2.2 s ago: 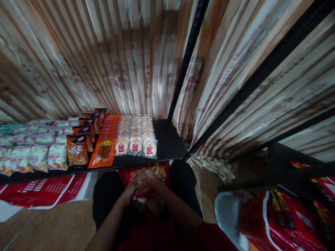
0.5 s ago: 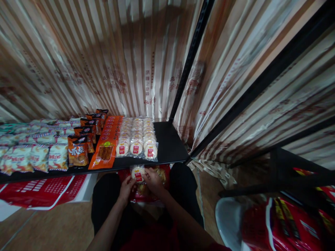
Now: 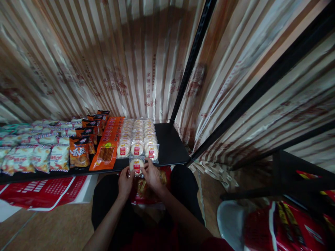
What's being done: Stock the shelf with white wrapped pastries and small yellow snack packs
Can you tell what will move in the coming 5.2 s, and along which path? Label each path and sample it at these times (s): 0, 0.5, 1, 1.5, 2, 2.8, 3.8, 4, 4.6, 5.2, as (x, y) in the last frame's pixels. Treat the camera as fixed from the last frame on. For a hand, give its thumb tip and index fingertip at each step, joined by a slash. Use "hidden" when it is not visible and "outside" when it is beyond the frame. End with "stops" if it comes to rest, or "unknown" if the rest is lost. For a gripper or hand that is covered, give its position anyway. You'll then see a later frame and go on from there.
white wrapped pastry with red label: (137, 166) (136, 158) (136, 156) (136, 154) stops
left hand: (134, 170)/(132, 168) (133, 161)/(130, 160) (133, 161)/(129, 158) (134, 159)/(129, 157) (135, 159)/(130, 158) (138, 161)/(137, 159) (132, 156)/(126, 148) (135, 153)/(128, 145) (136, 152)/(130, 144) (135, 153)/(131, 144)
right hand: (143, 168)/(143, 159) (142, 163)/(144, 151) (142, 163)/(141, 152) (145, 164)/(140, 157) (151, 160)/(151, 150) (151, 158)/(152, 147) unknown

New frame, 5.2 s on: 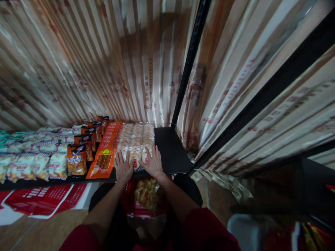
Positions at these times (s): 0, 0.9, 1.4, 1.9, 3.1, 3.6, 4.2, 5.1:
left hand: (132, 161)/(128, 152) (133, 161)/(130, 152) (131, 160)/(129, 151) (130, 161)/(128, 152) (130, 161)/(128, 152) (131, 160)/(130, 151) (133, 147)/(131, 141) (133, 148)/(131, 141)
right hand: (141, 162)/(147, 148) (141, 162)/(146, 149) (142, 162)/(147, 149) (142, 161)/(146, 149) (142, 161)/(146, 149) (142, 160)/(144, 150) (129, 138)/(129, 132) (126, 135)/(126, 131)

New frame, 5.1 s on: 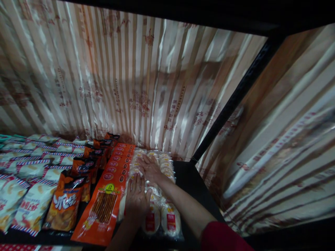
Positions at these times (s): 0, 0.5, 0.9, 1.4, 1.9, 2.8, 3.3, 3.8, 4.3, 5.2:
left hand: (148, 189)/(144, 177) (149, 188)/(144, 177) (149, 188)/(148, 176) (150, 187)/(149, 177) (149, 188)/(148, 177) (149, 188)/(148, 177) (148, 189)/(146, 178) (143, 197)/(142, 184) (165, 213)/(165, 196) (167, 211)/(166, 194)
right hand: (139, 166)/(138, 159) (139, 163)/(140, 155) (142, 154)/(143, 149) (142, 153)/(143, 152) (143, 151)/(141, 151) (140, 162)/(141, 161) (144, 168)/(143, 172) (139, 170)/(138, 173) (156, 179)/(154, 169) (154, 170)/(156, 162)

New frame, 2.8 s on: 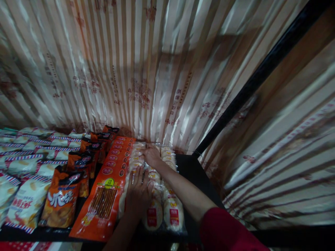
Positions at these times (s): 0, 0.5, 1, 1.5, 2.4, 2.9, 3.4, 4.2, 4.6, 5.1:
left hand: (150, 183)/(149, 171) (149, 184)/(147, 172) (144, 193)/(143, 179) (168, 209)/(168, 192) (170, 207)/(168, 190) (172, 206)/(170, 188) (171, 206)/(168, 188) (180, 211)/(179, 193) (180, 212)/(179, 195) (178, 213)/(177, 194)
right hand: (140, 156)/(141, 155) (145, 163)/(144, 167) (139, 165)/(138, 167) (157, 173)/(155, 163) (156, 164)/(157, 156) (152, 164)/(156, 155) (165, 157)/(166, 149) (170, 157)/(168, 151) (172, 159)/(168, 153) (170, 168)/(167, 160)

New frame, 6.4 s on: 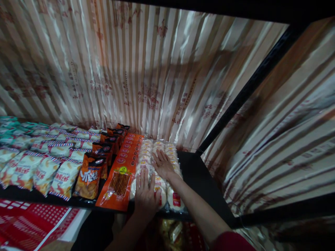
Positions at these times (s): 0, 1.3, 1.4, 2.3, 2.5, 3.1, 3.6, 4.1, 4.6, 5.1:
left hand: (159, 189)/(155, 175) (151, 157)/(148, 149) (150, 155)/(148, 146) (142, 139)/(144, 140) (143, 139)/(143, 140) (144, 138)/(143, 138) (145, 141)/(146, 143) (145, 140)/(146, 142) (144, 140)/(144, 140) (144, 144)/(143, 146)
right hand: (152, 162)/(153, 154) (155, 157)/(155, 150) (156, 155)/(155, 148) (154, 138)/(151, 138) (152, 140)/(151, 141) (154, 139)/(153, 140) (154, 139)/(153, 140) (153, 138)/(152, 140) (152, 142)/(153, 143) (153, 143)/(153, 143)

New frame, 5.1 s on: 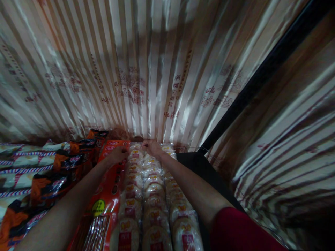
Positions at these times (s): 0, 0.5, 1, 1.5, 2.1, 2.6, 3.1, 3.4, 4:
left hand: (129, 154)/(127, 157) (129, 157)/(130, 158) (128, 154)/(131, 155) (130, 152)/(131, 153) (126, 152)/(129, 151) (124, 154)/(124, 156) (127, 162)/(129, 165) (126, 159)/(130, 161) (126, 158)/(129, 158)
right hand: (143, 148)/(142, 148) (142, 148)/(141, 148) (140, 152)/(141, 154) (142, 153)/(140, 154) (143, 152)/(142, 153) (142, 151)/(142, 152) (143, 152)/(141, 152) (142, 153)/(142, 153) (142, 158)/(140, 159)

